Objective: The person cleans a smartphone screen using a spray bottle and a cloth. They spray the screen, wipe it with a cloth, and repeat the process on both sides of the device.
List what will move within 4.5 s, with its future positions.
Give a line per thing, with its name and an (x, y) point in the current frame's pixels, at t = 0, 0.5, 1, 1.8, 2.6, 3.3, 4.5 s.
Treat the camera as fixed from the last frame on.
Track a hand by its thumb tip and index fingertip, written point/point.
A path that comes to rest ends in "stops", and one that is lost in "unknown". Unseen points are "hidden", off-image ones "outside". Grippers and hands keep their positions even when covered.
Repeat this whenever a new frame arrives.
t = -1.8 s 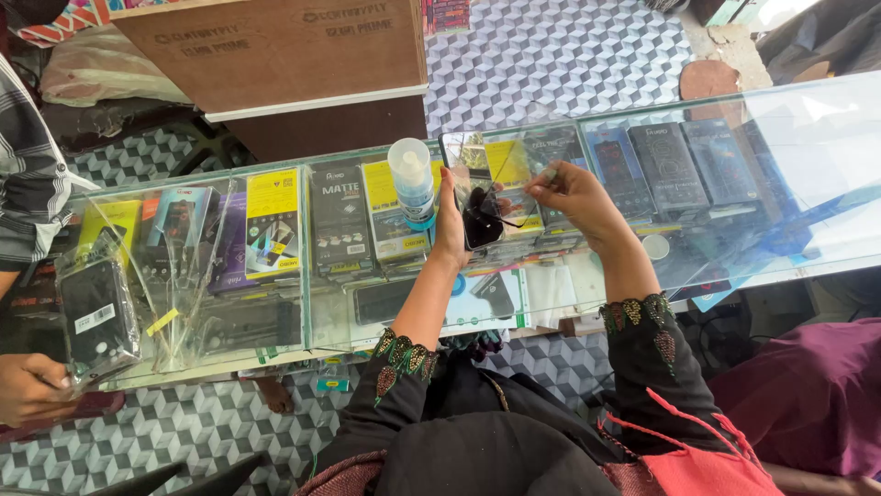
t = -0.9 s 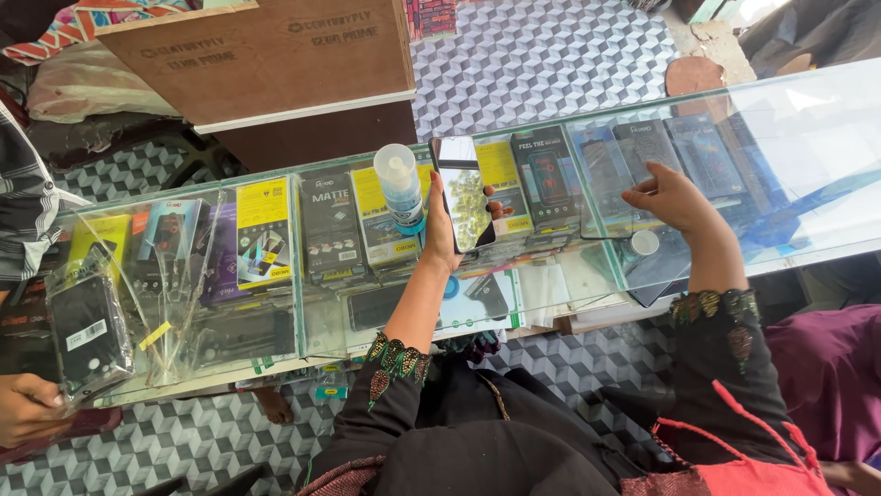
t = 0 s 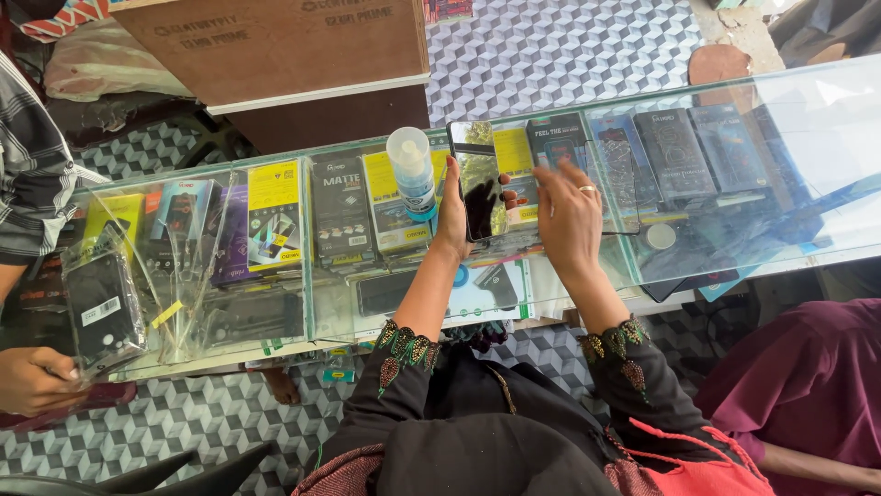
black smartphone: (478, 180) (484, 183) (486, 184) (485, 185) (486, 184) (485, 182) (495, 189)
cracked clear screen protector: (614, 183) (614, 183) (613, 171) (618, 164) (593, 176) (623, 191) (623, 191)
small dark purple cloth: hidden hidden (517, 192) (514, 194) hidden hidden (536, 179)
right hand: (543, 185)/(536, 170) (520, 202)/(519, 191) (588, 195)/(634, 166) (623, 180)/(633, 185) (590, 183)/(620, 172) (515, 190)/(510, 178) (550, 178)/(544, 161)

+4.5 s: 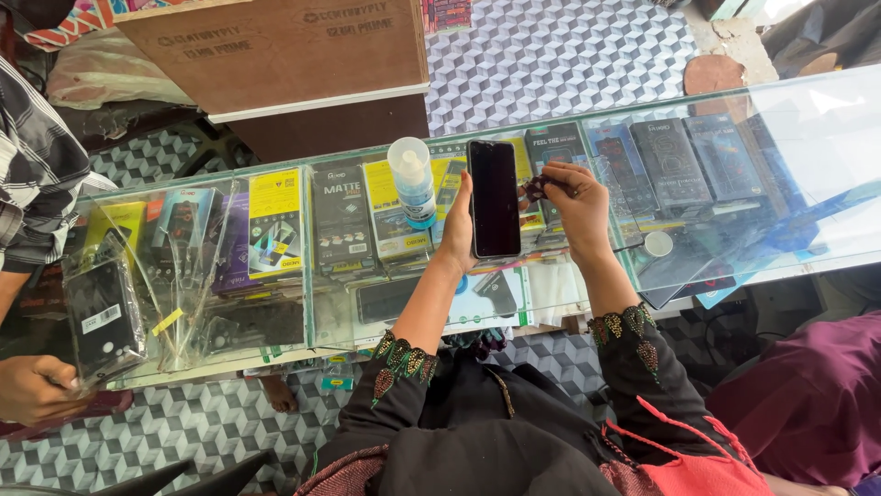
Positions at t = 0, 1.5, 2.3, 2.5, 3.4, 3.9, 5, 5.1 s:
small dark purple cloth: (534, 187) (566, 164) (569, 183) (570, 189) (556, 185) (518, 198) (537, 209) (501, 254)
left hand: (461, 171)/(512, 174) (544, 193)/(552, 166) (534, 207)/(538, 194) (559, 218)/(568, 197) (535, 192)/(529, 166) (519, 146)/(511, 107) (524, 151)/(525, 145) (527, 152)/(530, 135)
right hand: (548, 186)/(543, 170) (574, 178)/(572, 156) (581, 169)/(578, 156) (580, 171)/(576, 156) (554, 183)/(550, 167) (532, 212)/(517, 208) (553, 234)/(541, 218) (510, 267)/(506, 262)

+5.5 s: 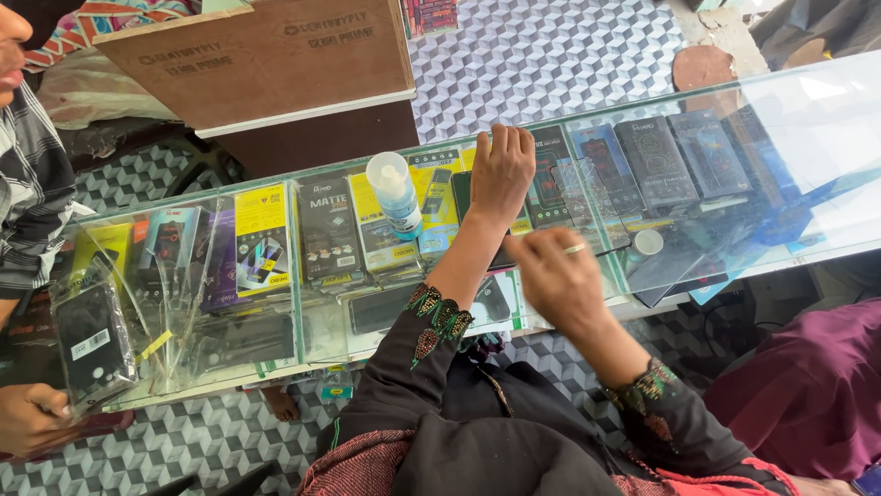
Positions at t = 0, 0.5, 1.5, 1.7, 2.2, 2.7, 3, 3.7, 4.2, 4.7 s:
small dark purple cloth: hidden hidden hidden hidden hidden hidden (477, 251) (492, 237) (495, 245) (497, 253)
left hand: (513, 156)/(514, 130) (508, 156)/(511, 129) (508, 157)/(511, 137) (512, 159)/(515, 136) (538, 178)/(523, 150) (519, 167)/(516, 147) (527, 171)/(524, 154) (528, 171)/(521, 154) (536, 175)/(521, 147) (529, 165)/(521, 151)
right hand: (531, 253)/(511, 240) (522, 264)/(514, 266) (496, 277)/(485, 255) (534, 244)/(525, 220) (532, 252)/(524, 224) (545, 258)/(537, 236) (493, 279)/(465, 253) (480, 265)/(470, 251) (483, 265)/(488, 254) (492, 259)/(493, 246)

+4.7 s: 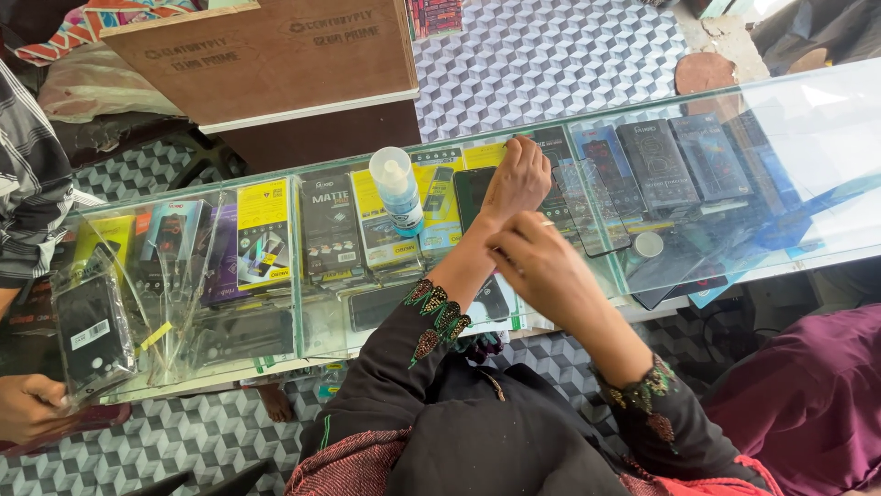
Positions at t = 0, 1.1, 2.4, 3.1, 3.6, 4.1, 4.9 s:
small dark purple cloth: (497, 252) hidden (478, 268) (555, 204) (544, 225) (536, 247) (516, 262)
left hand: (532, 167)/(525, 153) (523, 166)/(526, 147) (507, 140)/(510, 143) (512, 147)/(514, 146) (514, 146)/(518, 148) (496, 137)/(505, 144) (504, 138)/(508, 137)
right hand: (492, 258)/(493, 245) (556, 217)/(556, 191) (494, 294)/(484, 281) (552, 230)/(546, 212) (557, 253)/(543, 235) (544, 256)/(540, 248) (541, 256)/(544, 217)

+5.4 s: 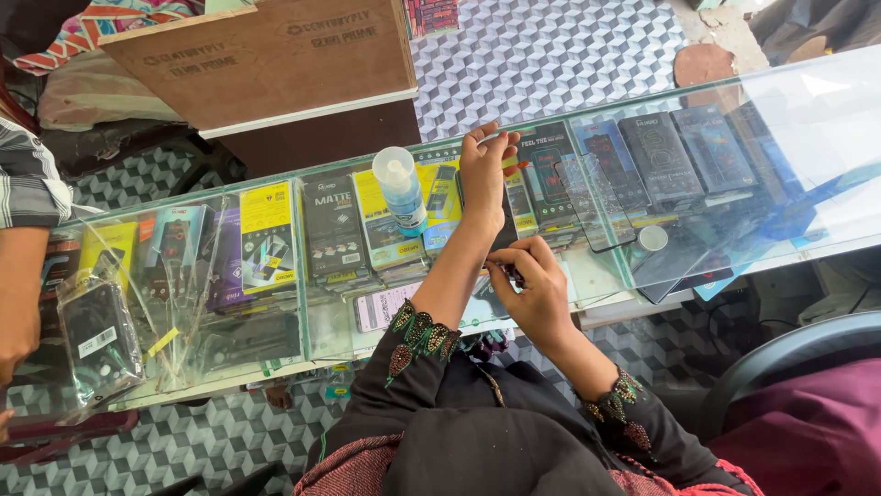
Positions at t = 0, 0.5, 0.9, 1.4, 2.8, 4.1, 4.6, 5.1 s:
black smartphone: (504, 225) (504, 225) (504, 225) (504, 225) (542, 227) (501, 231) (493, 230) (510, 229)
small dark purple cloth: (507, 271) (505, 266) (572, 237) hidden hidden hidden hidden (575, 211)
left hand: (503, 136)/(498, 127) (500, 131)/(497, 122) (496, 146)/(498, 142) (472, 214)/(463, 205) (493, 221)/(445, 187) (469, 272)/(441, 194) stops
right hand: (492, 266)/(494, 257) (492, 266)/(496, 258) (554, 225)/(553, 224) (546, 217)/(544, 213) (540, 265)/(542, 202) (459, 237)/(448, 222) (522, 226)/(508, 221) (599, 206)/(573, 208)

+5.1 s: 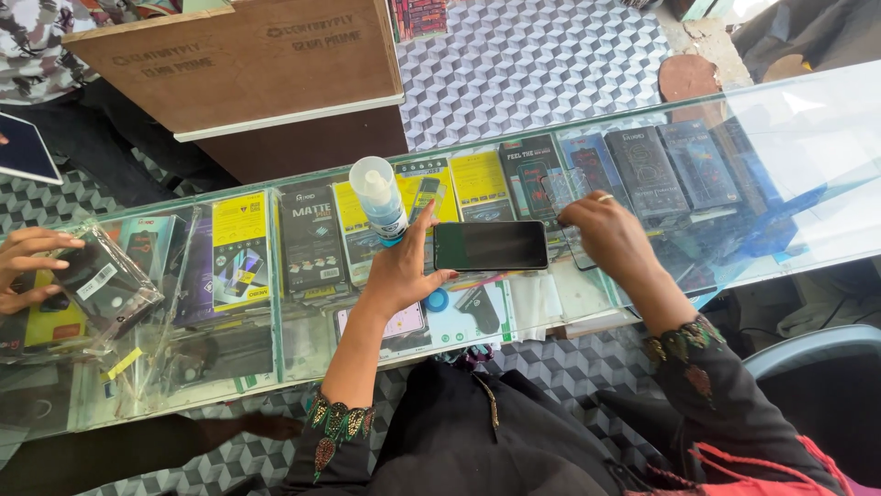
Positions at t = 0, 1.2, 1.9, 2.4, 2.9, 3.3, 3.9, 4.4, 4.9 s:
black smartphone: (490, 245) (505, 250) (515, 245) stops
small dark purple cloth: (563, 220) (606, 197) (519, 247) (629, 194) (616, 202) (522, 214) (512, 199) (489, 181) (419, 149)
spray bottle of blue cleaner: (383, 208) (383, 208) (387, 205) (417, 216) (454, 249) (483, 240) (508, 281) (494, 234) (506, 308)
clear plastic bottle cap: (373, 179) (373, 179) (379, 178) (392, 190) (439, 213) (461, 198) (487, 218) (476, 206) (398, 175)
left hand: (455, 279)/(428, 202) (445, 259)/(438, 239) (425, 214)/(346, 178) (439, 222)/(395, 186) (475, 255)/(459, 212) (498, 238)/(483, 198) (500, 224)/(510, 208) (504, 205)/(495, 196) (394, 161)/(409, 152)
right hand: (587, 216)/(561, 217) (619, 187)/(623, 181) (531, 211)/(525, 202) (635, 197)/(636, 180) (620, 202)/(619, 192) (525, 210)/(520, 194) (508, 278)/(479, 279) (482, 267)/(516, 214) (488, 317)/(483, 282)

